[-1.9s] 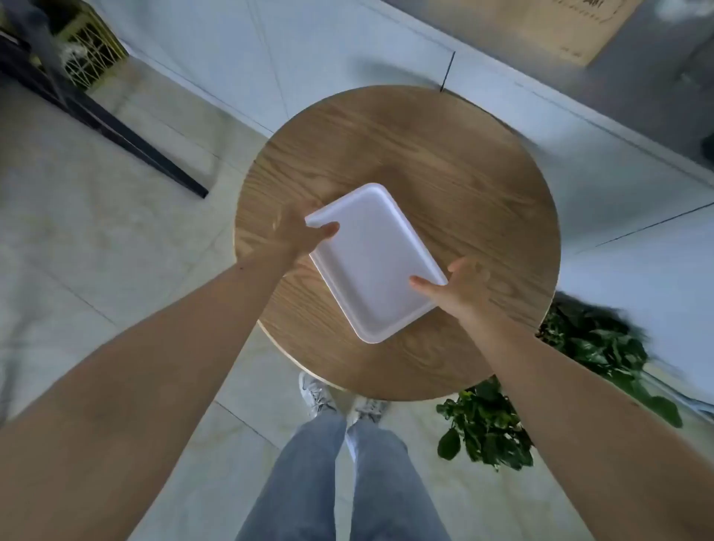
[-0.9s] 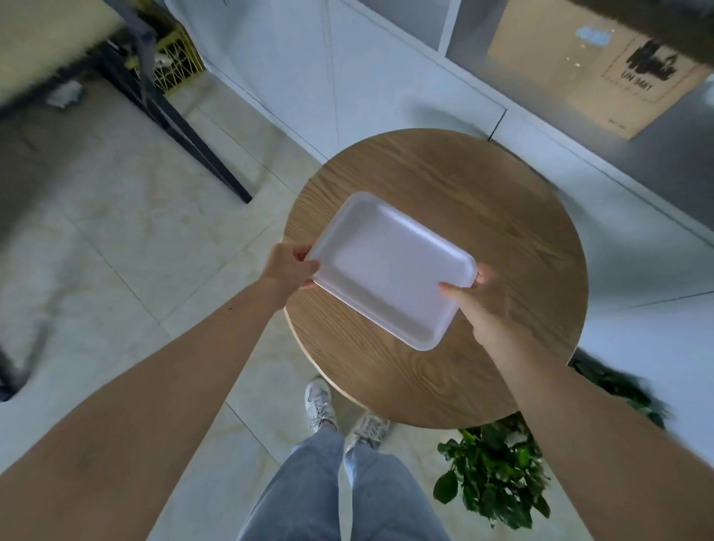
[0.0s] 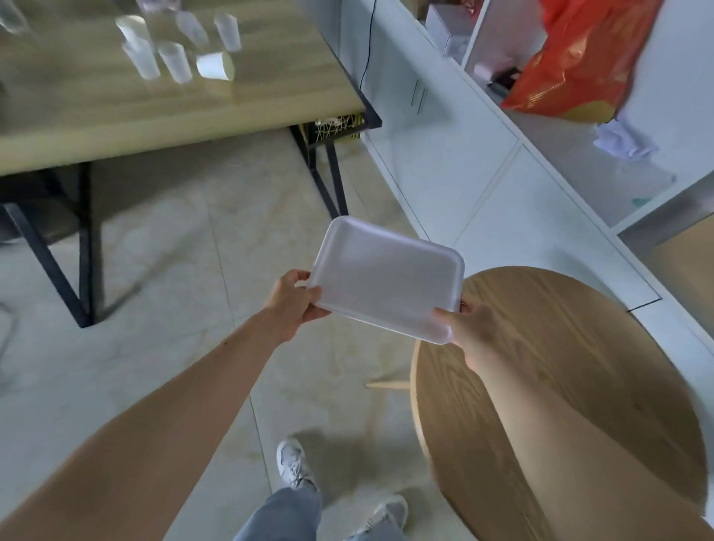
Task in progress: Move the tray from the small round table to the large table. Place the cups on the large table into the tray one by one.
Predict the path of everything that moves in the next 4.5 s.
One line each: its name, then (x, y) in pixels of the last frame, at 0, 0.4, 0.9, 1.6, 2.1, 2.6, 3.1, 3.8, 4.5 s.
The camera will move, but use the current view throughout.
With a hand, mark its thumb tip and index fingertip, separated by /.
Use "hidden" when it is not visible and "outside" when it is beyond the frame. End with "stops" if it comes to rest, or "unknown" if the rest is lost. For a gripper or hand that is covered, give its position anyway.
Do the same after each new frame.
white rectangular tray: (386, 279) (318, 221) (267, 135) (187, 68) (136, 39) (97, 6) outside outside (113, 8)
white paper cup: (134, 31) (134, 31) (134, 31) (134, 31) (134, 31) hidden hidden (143, 37) (109, 4)
left hand: (320, 292)/(316, 279) (255, 241)/(251, 230) (213, 158)/(210, 152) (140, 91)/(136, 89) (93, 64)/(100, 62) (60, 31)/(66, 28) (23, 14)/(29, 11) (28, 20)/(32, 18) (90, 29)/(92, 24)
right hand: (434, 314)/(437, 310) (372, 246)/(378, 247) (319, 145)/(325, 150) (233, 74)/(236, 76) (181, 42)/(183, 42) outside/(155, 13) outside/(127, 10) (140, 15)/(144, 23) outside

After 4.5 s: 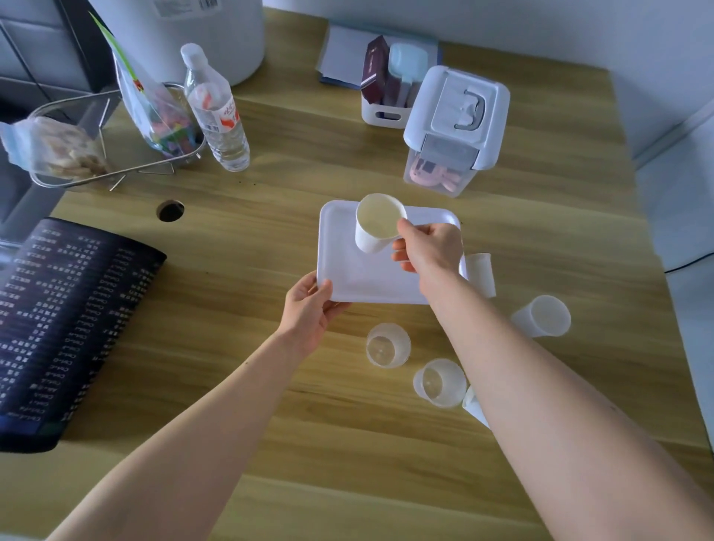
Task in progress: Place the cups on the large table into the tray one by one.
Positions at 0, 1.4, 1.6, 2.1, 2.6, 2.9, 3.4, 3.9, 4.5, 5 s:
white rectangular tray: (385, 257) (375, 259) (385, 260) (402, 271) (410, 270) (417, 267) (437, 272) (438, 264) (443, 268) (431, 263)
white paper cup: (378, 222) (421, 229) stops
clear plastic cup: (480, 274) (482, 256) (475, 241) (443, 233) (444, 237) (487, 241) stops
clear plastic cup: (541, 318) (541, 318) (541, 318) (541, 318) (541, 318) (541, 318) (545, 314) (570, 277) (550, 254) (495, 331)
left hand: (332, 283)/(340, 275) (319, 286)/(326, 278) (328, 284)/(334, 276) (341, 287)/(349, 279) (347, 287)/(356, 279) (358, 287)/(366, 281) (376, 289)/(386, 284) (377, 280)/(385, 276) (376, 278)/(386, 273) (368, 280)/(378, 275)
right hand: (405, 224)/(402, 236) (463, 256)/(494, 254) (451, 245)/(486, 236) (412, 246)/(446, 224) (411, 254)/(452, 224) (473, 278)/(511, 253) (517, 312)/(568, 301) (532, 268)/(581, 257) (498, 248)/(545, 219) (484, 263)/(538, 228)

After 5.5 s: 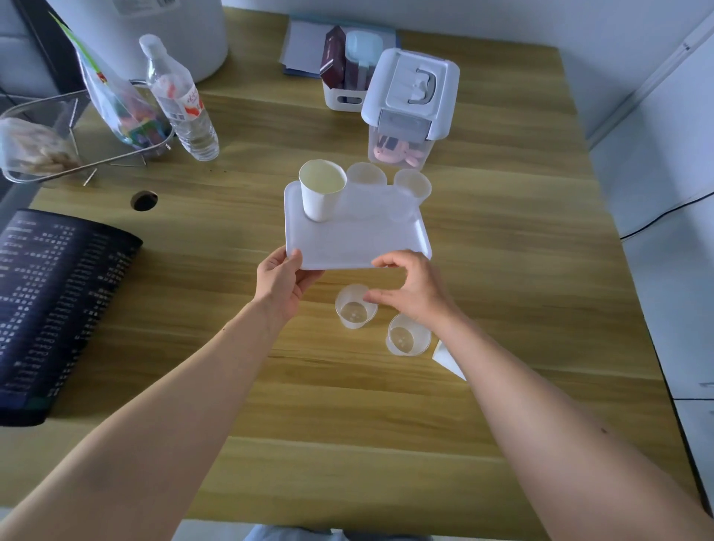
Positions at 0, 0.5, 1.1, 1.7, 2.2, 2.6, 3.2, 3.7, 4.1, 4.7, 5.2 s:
white rectangular tray: (356, 228) (335, 243) (344, 244) (366, 244) (366, 251) (362, 262) (364, 266) (383, 270) (385, 266) (391, 267) (392, 265)
clear plastic cup: (356, 306) (353, 307) (364, 285) (327, 251) (365, 279) stops
clear plastic cup: (408, 336) (408, 336) (408, 336) (408, 336) (408, 336) (407, 335) (413, 294) (410, 283) (437, 273) stops
white paper cup: (448, 360) (448, 360) (448, 360) (448, 360) (448, 360) (448, 360) (448, 360) (448, 360) (448, 360) (463, 359) (462, 312)
left hand: (302, 252)/(310, 246) (285, 270)/(292, 264) (296, 272)/(304, 265) (312, 274)/(320, 266) (314, 279)/(324, 272) (314, 293)/(320, 284) (314, 297)/(321, 287) (325, 296)/(333, 288) (330, 288)/(338, 283) (337, 288)/(344, 281) (337, 287)/(344, 281)
right hand: (363, 297)/(373, 267) (343, 333)/(350, 281) (348, 300)/(363, 252) (317, 266)/(343, 217) (367, 298)/(391, 256) (388, 356)/(408, 305) (399, 303)/(418, 263) (390, 288)/(419, 250) (429, 305)/(457, 275) (443, 356)/(462, 329) (464, 282)/(460, 300)

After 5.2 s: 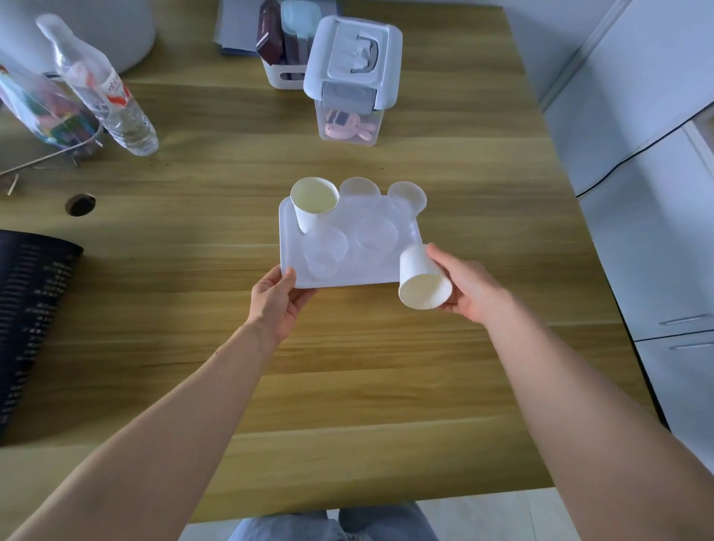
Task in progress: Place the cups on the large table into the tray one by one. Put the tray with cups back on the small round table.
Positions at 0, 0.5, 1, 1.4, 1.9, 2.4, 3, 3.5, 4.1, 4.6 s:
white rectangular tray: (351, 241) (348, 241) (347, 238) (349, 236) (350, 236) (348, 232) (363, 228) (397, 231) (462, 296) (594, 461)
white paper cup: (423, 279) (405, 265) (412, 254) (412, 237) (413, 233) (422, 227) stops
left hand: (297, 270)/(304, 263) (292, 270)/(300, 263) (291, 268)/(299, 261) (293, 267)/(300, 259) (293, 267)/(300, 259) (289, 262)/(297, 254) (298, 256)/(307, 250) (328, 254)/(337, 250) (379, 287)/(391, 285) (494, 397)/(504, 390)
right hand: (422, 249)/(422, 268) (412, 244)/(405, 260) (436, 224)/(411, 276) (431, 216)/(413, 271) (420, 218)/(410, 265) (410, 237)/(416, 276) (431, 268)/(445, 258) (460, 273)/(460, 265) (509, 370)/(513, 356) outside

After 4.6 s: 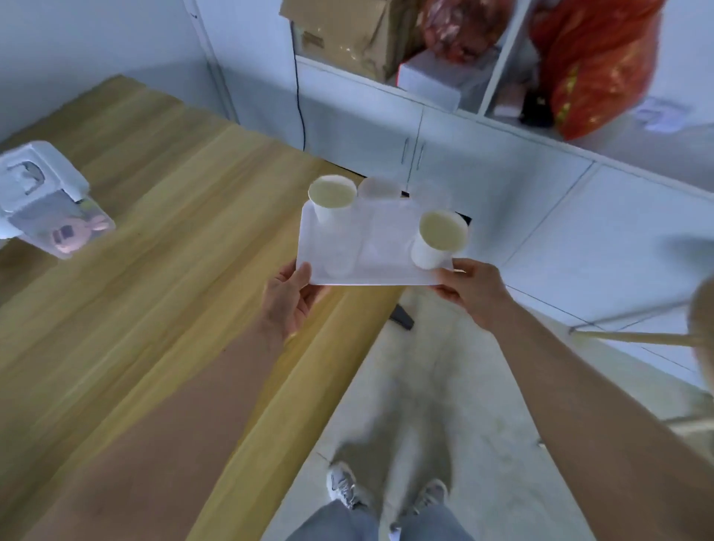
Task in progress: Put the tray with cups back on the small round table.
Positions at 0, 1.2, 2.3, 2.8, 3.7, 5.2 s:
white rectangular tray: (375, 242) outside outside outside outside outside
left hand: (311, 267)/(317, 260) outside outside outside outside outside
right hand: (434, 272)/(434, 265) outside outside outside outside outside

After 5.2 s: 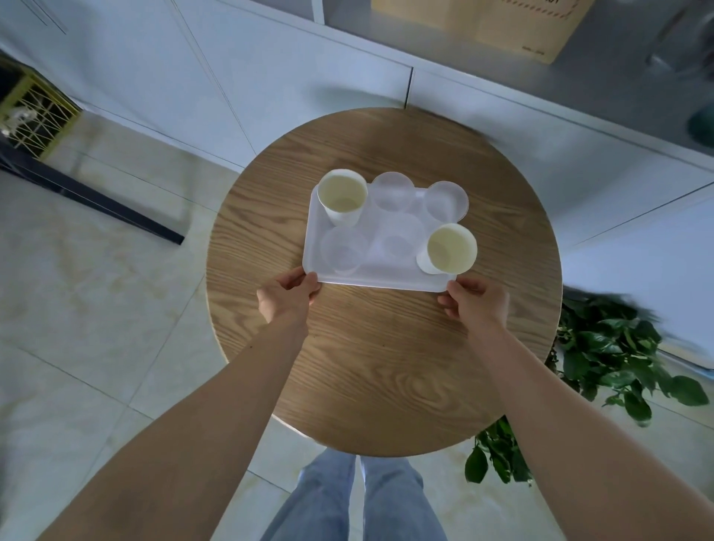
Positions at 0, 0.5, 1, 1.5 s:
white rectangular tray: (382, 238) (390, 227) (398, 214) (398, 212)
left hand: (316, 278)/(307, 274) (320, 253)/(311, 250) (326, 228)/(318, 226) (328, 227)/(320, 226)

